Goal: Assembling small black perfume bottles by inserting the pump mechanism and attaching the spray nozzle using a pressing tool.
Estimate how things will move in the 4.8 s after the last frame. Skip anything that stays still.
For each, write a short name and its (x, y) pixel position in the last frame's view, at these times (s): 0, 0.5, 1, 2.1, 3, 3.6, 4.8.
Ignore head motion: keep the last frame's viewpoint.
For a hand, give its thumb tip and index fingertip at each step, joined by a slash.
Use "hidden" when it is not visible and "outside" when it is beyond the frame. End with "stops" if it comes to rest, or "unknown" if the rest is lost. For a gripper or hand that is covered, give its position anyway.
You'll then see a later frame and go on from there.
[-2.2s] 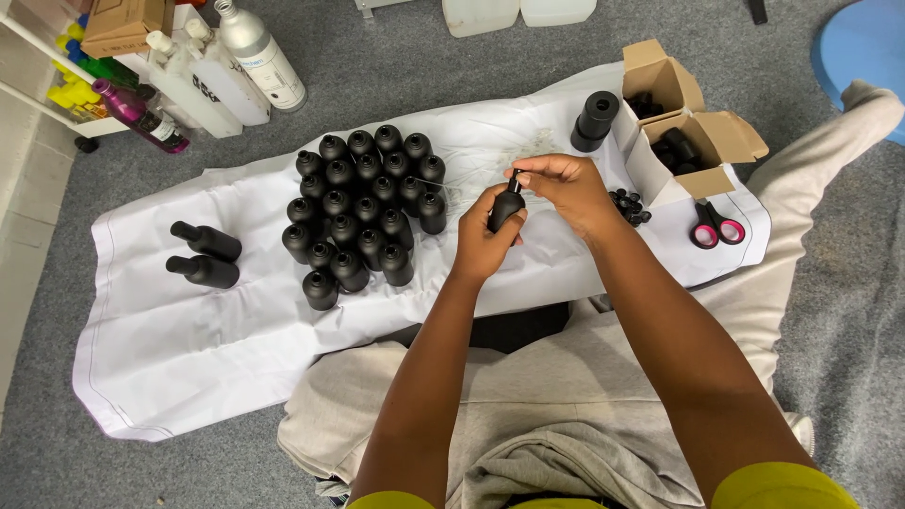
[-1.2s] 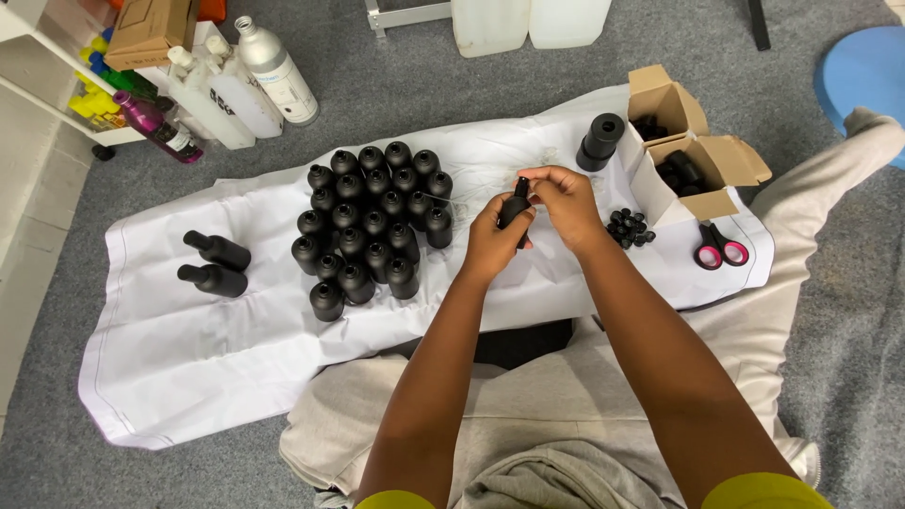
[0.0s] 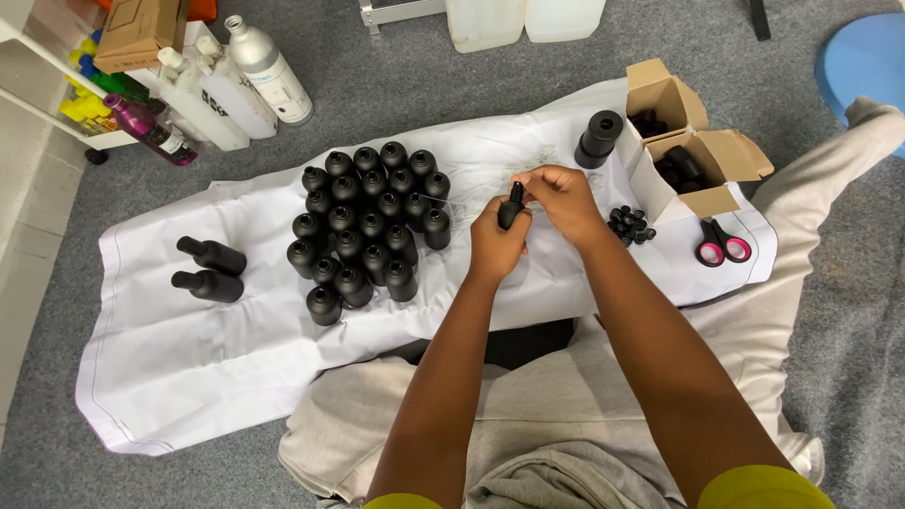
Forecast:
left hand: (523, 215)/(524, 210) (525, 215)/(526, 209) (524, 218)/(525, 212) (541, 208)/(527, 195) (536, 207)/(526, 196) stops

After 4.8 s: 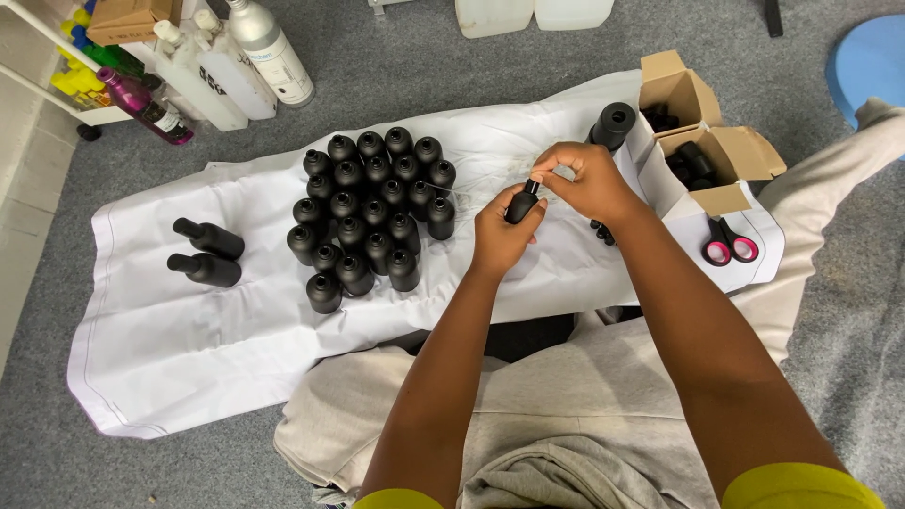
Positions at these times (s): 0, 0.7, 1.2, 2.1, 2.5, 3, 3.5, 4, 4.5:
right hand: (538, 176)/(534, 174) (545, 175)/(541, 164) (545, 164)/(542, 165) (544, 174)/(540, 168) (543, 175)/(539, 168) (555, 183)/(549, 172) (540, 176)/(536, 168) (543, 177)/(542, 176) (533, 178)/(535, 179)

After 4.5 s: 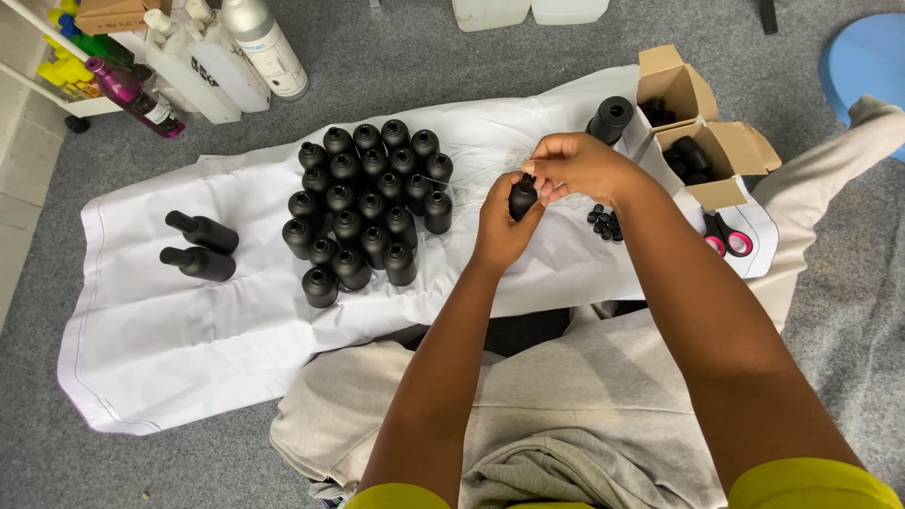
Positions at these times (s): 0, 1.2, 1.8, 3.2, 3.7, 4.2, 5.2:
right hand: (528, 169)/(530, 171) (516, 162)/(519, 168) (513, 164)/(511, 173) (529, 154)/(528, 165) (534, 156)/(531, 163) (536, 159)/(533, 162) (526, 163)/(527, 172)

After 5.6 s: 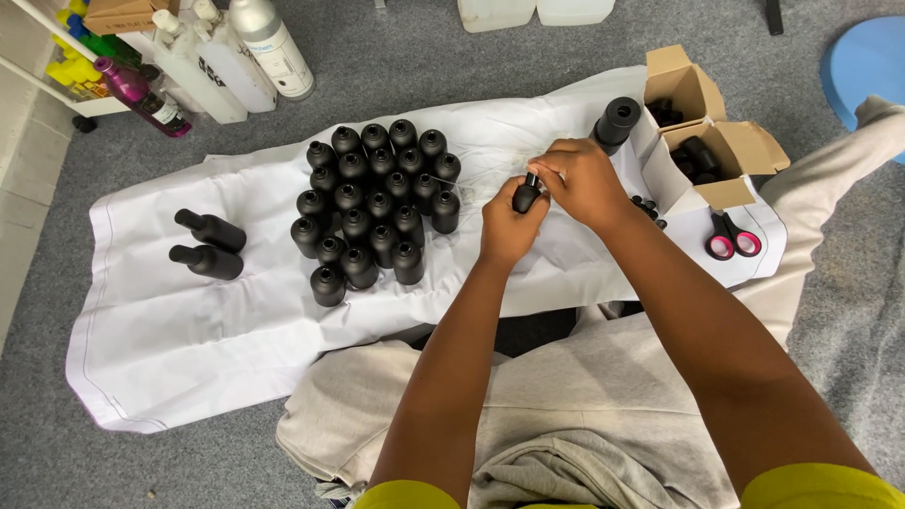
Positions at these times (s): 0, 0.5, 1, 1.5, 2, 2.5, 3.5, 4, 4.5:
left hand: (542, 196)/(540, 192) (542, 199)/(540, 192) (545, 201)/(541, 193) (541, 199)/(539, 191) (537, 197)/(536, 192) (537, 195)/(536, 191) (557, 193)/(543, 177) (554, 203)/(523, 167) (546, 193)/(532, 169)
right hand: (533, 163)/(528, 169) (543, 170)/(532, 172) (547, 173)/(538, 171) (550, 181)/(526, 172) (551, 179)/(521, 170) (553, 179)/(523, 168) (550, 156)/(536, 161) (535, 187)/(528, 173) (529, 169)/(530, 165)

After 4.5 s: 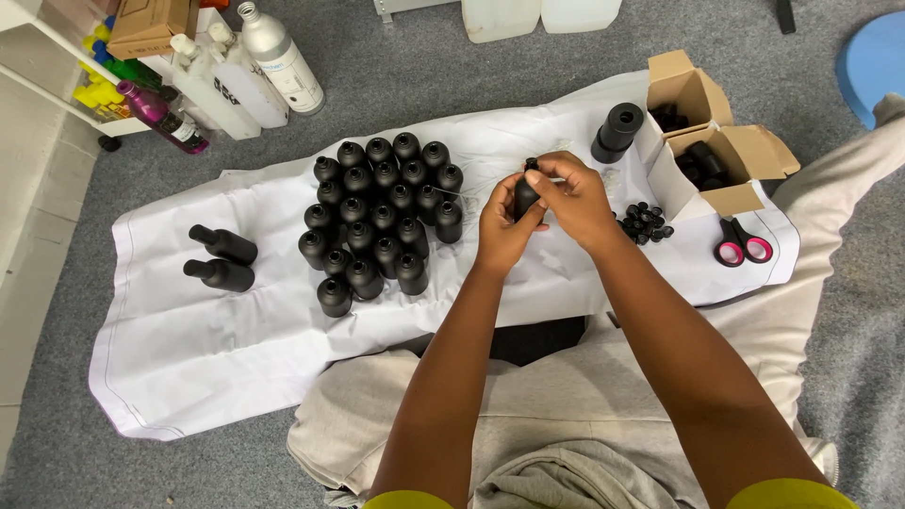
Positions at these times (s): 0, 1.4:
right hand: (527, 177)/(529, 173) (552, 157)/(539, 150)

